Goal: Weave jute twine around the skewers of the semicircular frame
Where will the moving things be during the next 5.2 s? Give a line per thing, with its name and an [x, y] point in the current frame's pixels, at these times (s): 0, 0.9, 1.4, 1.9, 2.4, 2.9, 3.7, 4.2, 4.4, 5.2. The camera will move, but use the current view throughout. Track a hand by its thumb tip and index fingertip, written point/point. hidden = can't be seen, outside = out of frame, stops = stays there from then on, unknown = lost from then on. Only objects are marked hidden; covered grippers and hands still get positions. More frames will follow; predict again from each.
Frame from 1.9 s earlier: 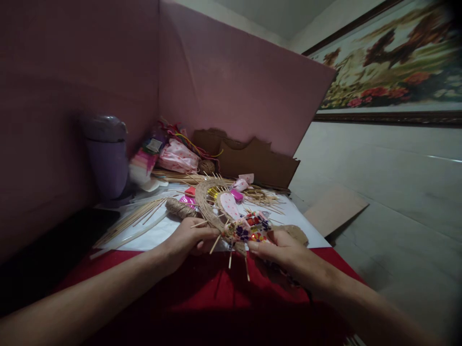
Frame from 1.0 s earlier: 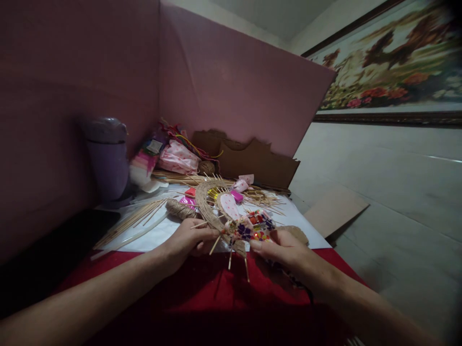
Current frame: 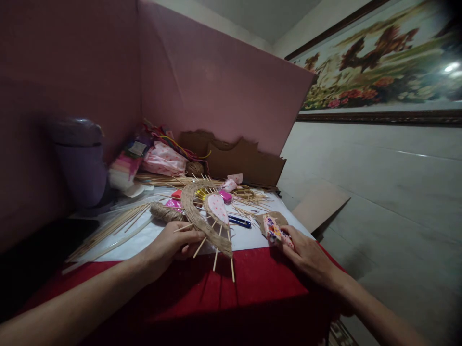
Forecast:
floral hot glue gun: [276, 234] [287, 236] stops
left hand: [208, 234]/[192, 246] [208, 235]/[198, 245] [207, 234]/[196, 244] [206, 235]/[198, 244] [209, 260]/[203, 245] [210, 258]/[203, 247] [211, 258]/[204, 249] [209, 255]/[207, 244] [209, 255]/[209, 244] [210, 259]/[204, 247]
right hand: [283, 240]/[277, 232] [219, 240]/[215, 243] [215, 239]/[212, 243] [215, 237]/[213, 241] [218, 234]/[215, 238] [220, 237]/[216, 240] [219, 241]/[213, 243] [219, 248]/[211, 248] [221, 247]/[209, 245] [221, 243]/[205, 242]

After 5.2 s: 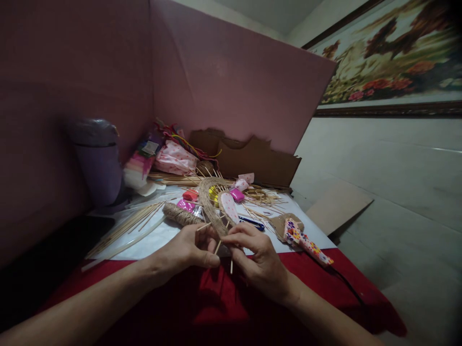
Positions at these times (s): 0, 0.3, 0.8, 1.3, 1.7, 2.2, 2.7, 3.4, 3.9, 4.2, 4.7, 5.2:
left hand: [223, 264]/[217, 251] [223, 264]/[216, 251] [223, 264]/[213, 251] [222, 258]/[215, 247] [222, 257]/[216, 247] [221, 257]/[215, 246] [217, 241]/[215, 231] stops
right hand: [234, 247]/[218, 245] [233, 247]/[218, 247] [233, 249]/[217, 248] [233, 243]/[225, 241] [236, 246]/[228, 231] [238, 252]/[225, 240] [224, 219]/[214, 215] [232, 228]/[219, 204] [229, 229]/[219, 205] [233, 225]/[220, 204] [234, 226]/[220, 205] [232, 229]/[219, 208]

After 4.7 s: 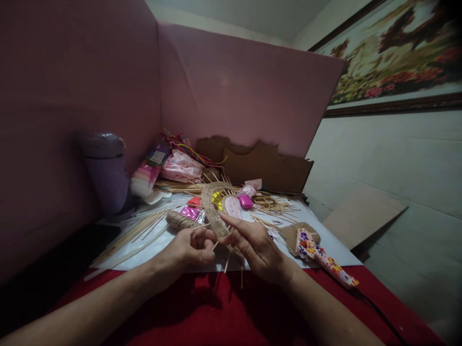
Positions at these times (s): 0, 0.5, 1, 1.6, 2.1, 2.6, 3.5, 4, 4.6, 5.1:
left hand: [216, 256]/[216, 245] [216, 255]/[217, 245] [218, 255]/[216, 245] [217, 255]/[218, 244] [218, 253]/[217, 243] [216, 255]/[218, 240] [214, 241]/[214, 231] [213, 242]/[214, 233] [212, 236]/[214, 229] [210, 239]/[210, 230]
right hand: [234, 237]/[220, 214] [232, 241]/[219, 217] [233, 241]/[218, 217] [232, 241]/[219, 216] [233, 243]/[218, 217] [246, 217]/[234, 201] [240, 214]/[236, 226] [233, 224]/[230, 241] [245, 218]/[236, 216] [244, 212]/[242, 215]

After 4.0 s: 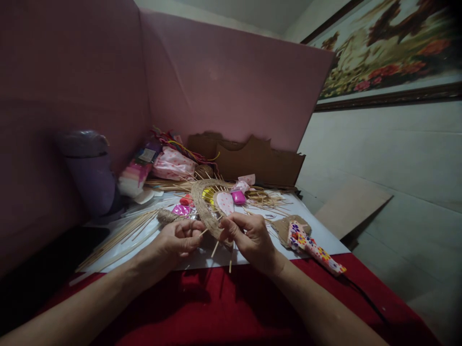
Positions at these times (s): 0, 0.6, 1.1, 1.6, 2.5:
semicircular skewer frame with woven jute: [214, 209] [213, 209] [211, 210] [215, 210] [251, 189]
spool of jute twine: [171, 217] [171, 217] [171, 217] [171, 217] [194, 233]
left hand: [203, 240]/[206, 230] [203, 234]/[205, 226] [201, 237]/[201, 227] [196, 241]/[203, 228] [198, 228]/[197, 228]
right hand: [223, 221]/[221, 237] [236, 213]/[227, 212] [236, 208]/[234, 211] [231, 203]/[229, 209] [258, 193]/[255, 192]

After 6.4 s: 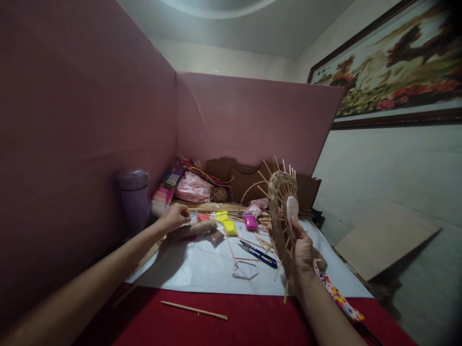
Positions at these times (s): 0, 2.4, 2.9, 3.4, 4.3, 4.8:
semicircular skewer frame with woven jute: [284, 213] [285, 213] hidden hidden [252, 233] [250, 231]
spool of jute twine: [192, 230] [190, 196] [190, 207] [195, 213] stops
left hand: [190, 217]/[187, 218] [191, 195]/[198, 195] [196, 209]/[193, 207] [196, 223]/[193, 225] [194, 224]/[192, 227] [207, 230]/[206, 233]

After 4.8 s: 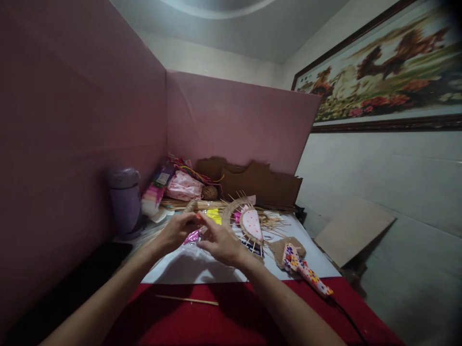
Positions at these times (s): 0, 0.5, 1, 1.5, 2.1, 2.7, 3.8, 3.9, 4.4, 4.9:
spool of jute twine: [188, 212] [192, 218] [192, 223] [180, 208] [181, 204] [195, 212] [189, 217] [193, 223] [192, 222] [199, 216]
left hand: [199, 226]/[199, 229] [192, 226]/[194, 227] [188, 225]/[188, 223] [181, 209]/[177, 212] [175, 206]/[176, 210] [192, 218]/[193, 214] [181, 226]/[183, 216] [186, 230]/[189, 220] [189, 225]/[191, 226] [193, 229]/[193, 213]
right hand: [199, 240]/[196, 217] [232, 215]/[230, 222] [233, 217]/[231, 227] [239, 213]/[237, 222] [223, 222]/[224, 234] [203, 233]/[203, 239] [203, 232]/[206, 242] [200, 236]/[201, 246] [202, 259]/[206, 273] [198, 240]/[198, 235]

